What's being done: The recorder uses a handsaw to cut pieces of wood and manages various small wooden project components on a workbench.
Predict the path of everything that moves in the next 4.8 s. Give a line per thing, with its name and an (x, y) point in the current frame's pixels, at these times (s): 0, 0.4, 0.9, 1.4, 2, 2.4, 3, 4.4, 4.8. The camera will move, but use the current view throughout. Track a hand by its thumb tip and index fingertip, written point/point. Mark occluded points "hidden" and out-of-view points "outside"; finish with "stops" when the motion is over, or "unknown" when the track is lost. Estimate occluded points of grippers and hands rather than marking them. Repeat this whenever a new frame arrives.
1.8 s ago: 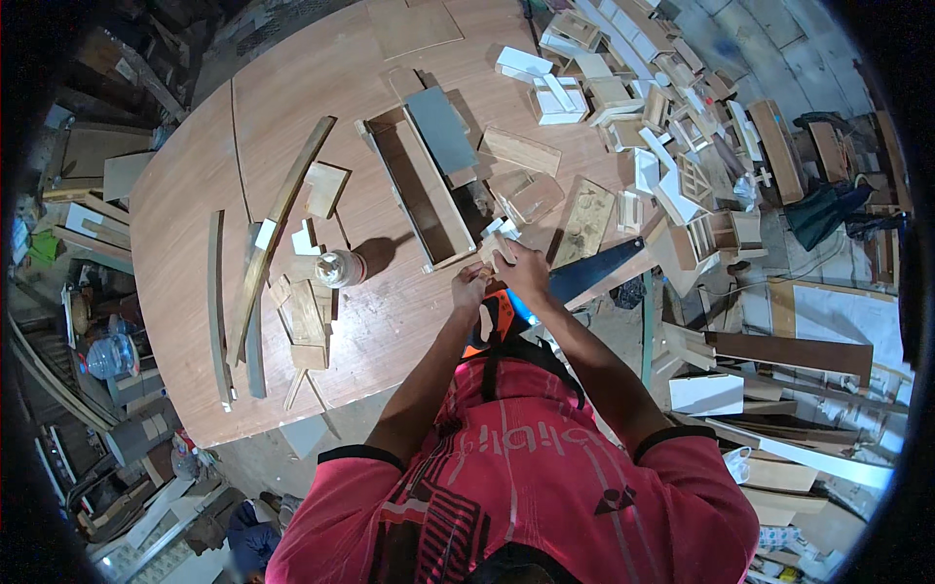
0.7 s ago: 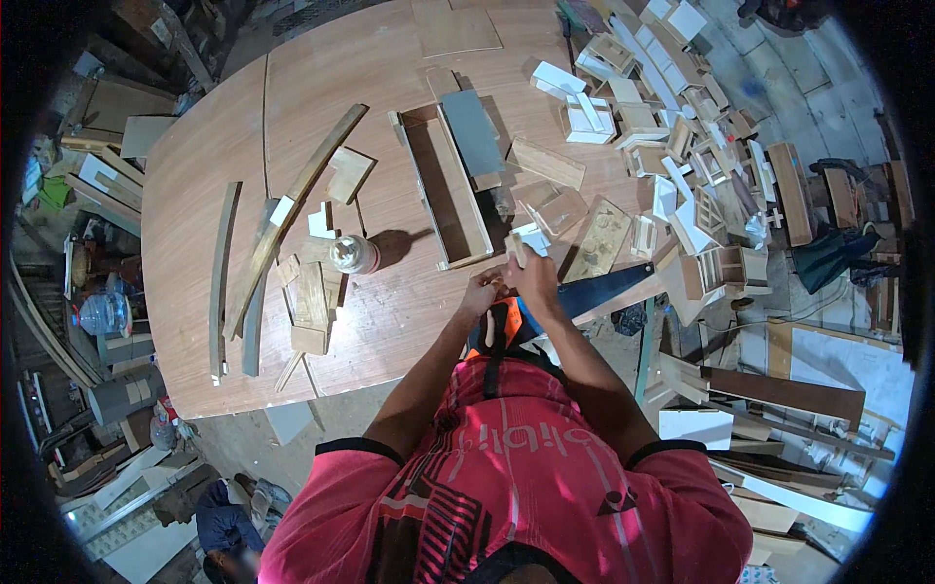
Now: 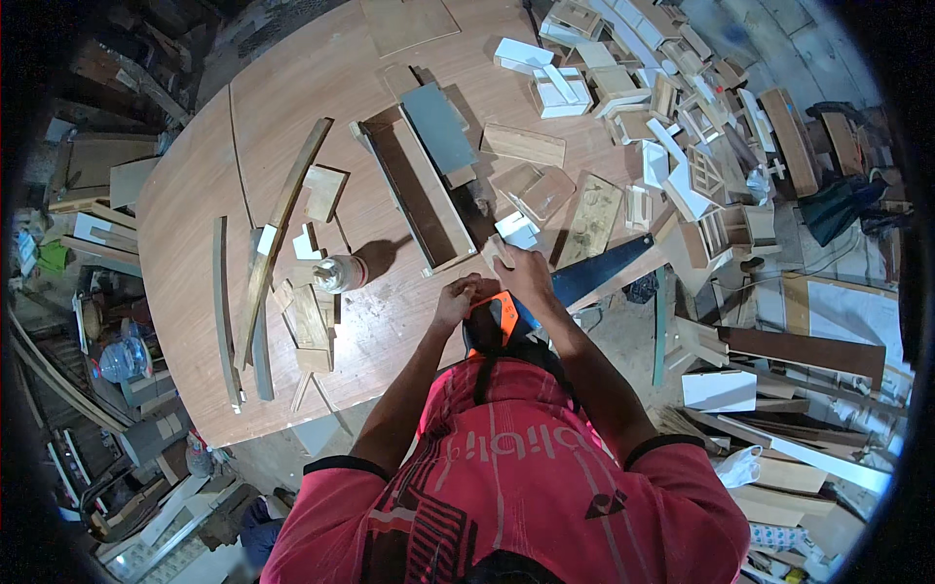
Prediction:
small light plywood piece: (500, 251) (496, 251) (494, 254) (499, 251) (484, 251) (480, 243) hidden hidden hidden
right hand: (495, 258)/(506, 251) (491, 260)/(501, 246) (491, 262)/(499, 253) (493, 258)/(502, 247) (479, 260)/(490, 256) (475, 251)/(492, 247) (474, 247)/(488, 243) (471, 241)/(481, 238) (470, 243)/(481, 238)

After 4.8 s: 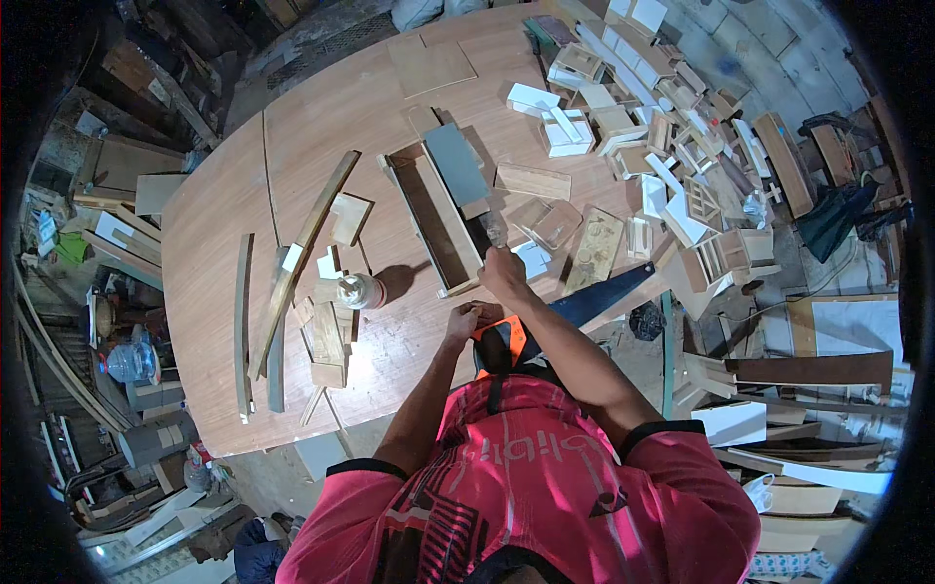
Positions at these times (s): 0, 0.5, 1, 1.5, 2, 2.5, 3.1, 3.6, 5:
small light plywood piece: hidden (529, 312) (502, 346) (478, 344) (485, 330) (480, 328) (479, 328) (480, 328) (488, 321)
left hand: (479, 306)/(487, 307) (482, 296)/(485, 294) (493, 340)/(492, 336) (458, 339)/(460, 338) (470, 321)/(472, 317) (466, 318)/(469, 315) (467, 316)/(471, 315) (468, 318)/(471, 316) (477, 317)/(480, 315)
right hand: (483, 270)/(493, 266) (548, 298)/(548, 297) (533, 314)/(530, 322) (490, 278)/(492, 276) (491, 281)/(493, 279) (502, 282)/(500, 278) (494, 277)/(493, 274) (489, 279)/(491, 276) (505, 312)/(504, 308)

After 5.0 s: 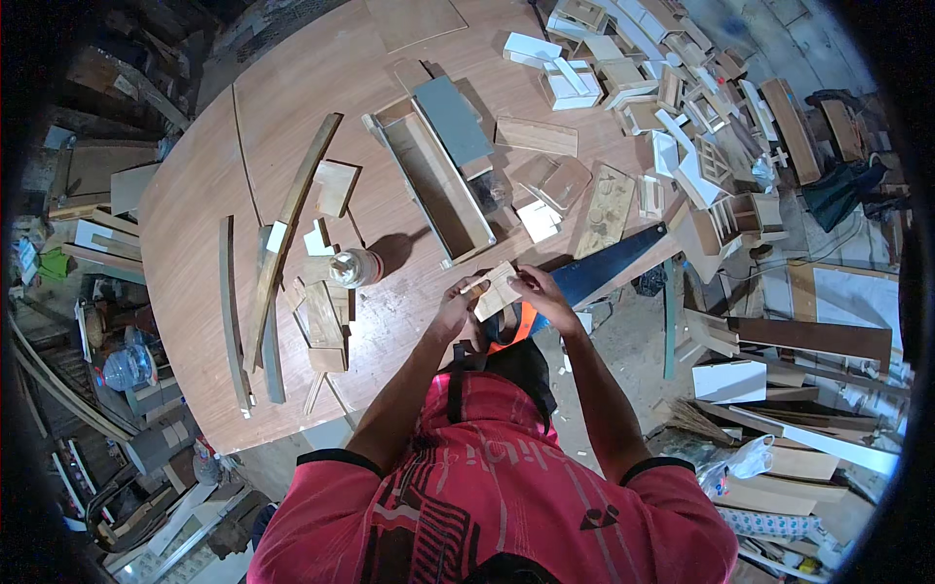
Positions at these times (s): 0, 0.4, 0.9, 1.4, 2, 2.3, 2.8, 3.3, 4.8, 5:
left hand: (483, 285)/(486, 282) (468, 292)/(470, 289) (461, 299)/(451, 285) (475, 229)/(465, 224) (487, 220)/(458, 211) (487, 220)/(460, 209) (489, 217)/(464, 208) (488, 218)/(463, 208) (487, 252)/(486, 243) (488, 251)/(486, 244)
right hand: (515, 279)/(512, 274) (510, 241)/(503, 234) (522, 232)/(519, 218) (515, 248)/(512, 238) (509, 245)/(515, 210) (511, 244)/(515, 210) (505, 250)/(510, 221) (506, 250)/(507, 232) (502, 243)/(500, 233) (499, 240)/(500, 237)

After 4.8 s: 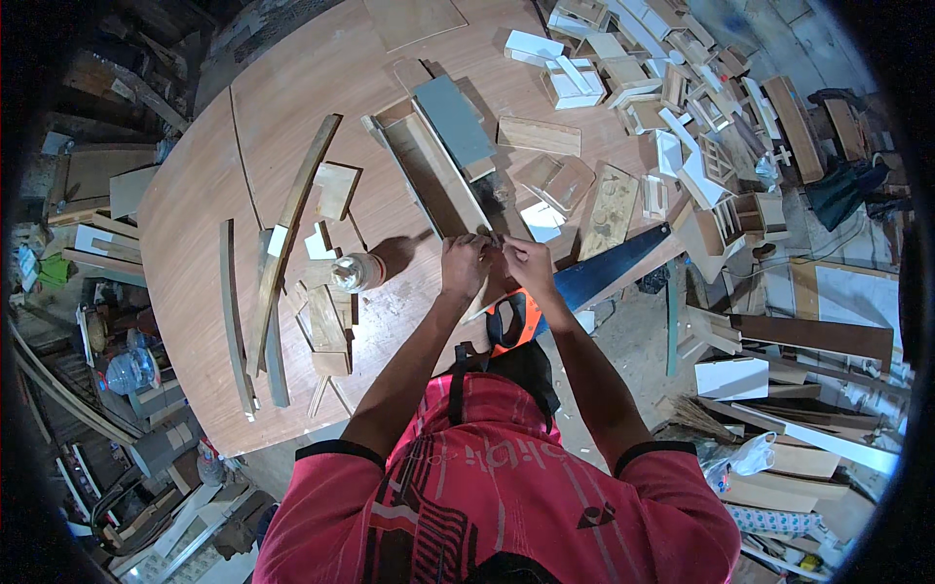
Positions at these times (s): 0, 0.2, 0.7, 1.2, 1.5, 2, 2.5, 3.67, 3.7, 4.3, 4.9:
small light plywood piece: (484, 298) (484, 298) (484, 298) (484, 298) (486, 293) (476, 302) (471, 299) (479, 297) (481, 297) (473, 292) (458, 302)
left hand: (490, 255)/(489, 245) (491, 254)/(489, 246) (491, 253)/(490, 246) (487, 252)/(485, 239) (465, 286)/(460, 277) (459, 286)/(449, 277) (445, 289)/(438, 280) (451, 289)/(446, 272) (452, 289)/(447, 271) (454, 313)/(450, 312) (463, 309)/(460, 300)
right hand: (506, 245)/(503, 235) (502, 242)/(503, 238) (499, 245)/(502, 239) (508, 247)/(506, 239) (513, 272)/(507, 262) (511, 249)/(502, 231) (501, 245)/(493, 234) (509, 256)/(503, 234) (509, 257)/(502, 235) (499, 286)/(499, 274) (493, 296)/(498, 283)

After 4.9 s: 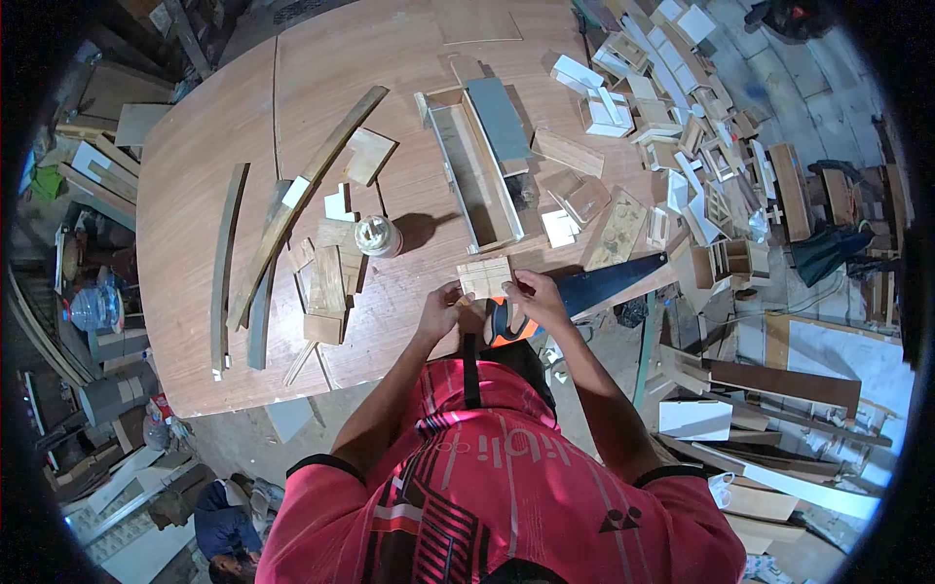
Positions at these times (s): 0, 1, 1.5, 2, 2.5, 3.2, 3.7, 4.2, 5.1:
small light plywood piece: (485, 277) (477, 272) (475, 269) (475, 269) (476, 268) (472, 306) (487, 344) (499, 362) (525, 355)
left hand: (471, 296)/(468, 288) (487, 295)/(471, 264) (488, 294)/(471, 260) (486, 298)/(472, 264) (489, 294)/(470, 262) (468, 296)/(457, 267) (494, 340)/(495, 313) (499, 357)/(503, 333) (515, 343)/(511, 315)
right hand: (505, 287)/(509, 277) (479, 287)/(484, 246) (475, 280)/(478, 248) (474, 279)/(477, 250) (474, 278)/(477, 251) (496, 313)/(495, 279) (512, 349)/(508, 309) (518, 367)/(517, 312) (475, 305)/(492, 294)

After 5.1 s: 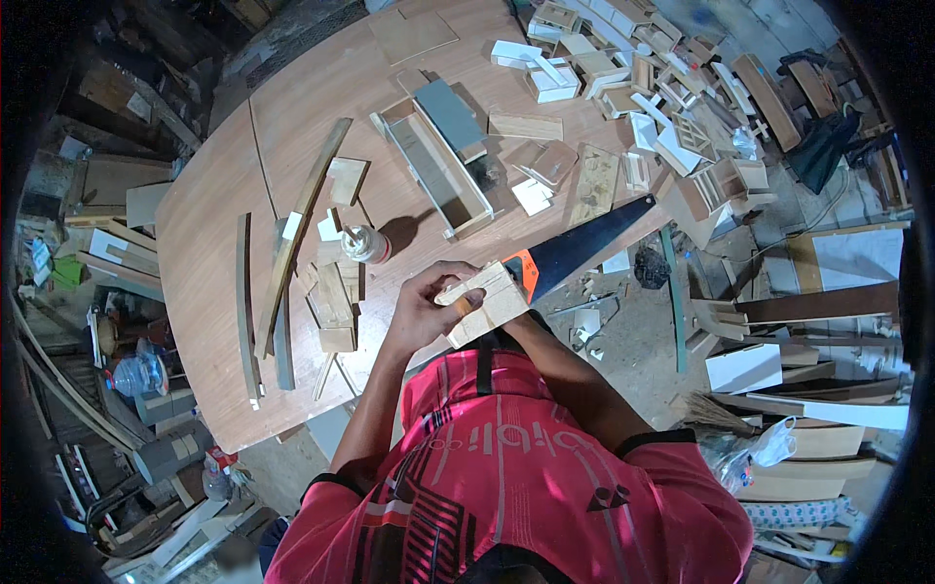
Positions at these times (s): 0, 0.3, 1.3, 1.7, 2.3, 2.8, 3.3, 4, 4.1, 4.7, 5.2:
small light plywood piece: (484, 304) (490, 290) (632, 221) (645, 218) (644, 213) (665, 225) (663, 230) (658, 230) (658, 230) (667, 225) (677, 240)
handsaw with orange handle: (567, 251) (585, 260) (663, 255) (661, 247) (664, 249) (685, 261) (682, 266) (682, 259) (684, 259) (691, 281) (703, 274)
left hand: (479, 298)/(473, 274) (486, 280)/(481, 257) (628, 216)/(633, 191) (638, 214)/(644, 186) (639, 202)/(643, 176) (663, 216)/(668, 195) (655, 221)/(668, 199) (648, 223)/(661, 202) (647, 223)/(660, 203) (668, 216)/(673, 196) (673, 238)/(685, 215)
right hand: (469, 288)/(486, 276) (514, 304)/(533, 292) (640, 374)/(658, 366) (646, 373)/(658, 346) (651, 392)/(666, 357) (663, 387)/(679, 356) (659, 389)/(674, 363) (661, 384)/(669, 366) (663, 388)/(671, 366) (657, 413)/(673, 390) (667, 391)/(686, 370)

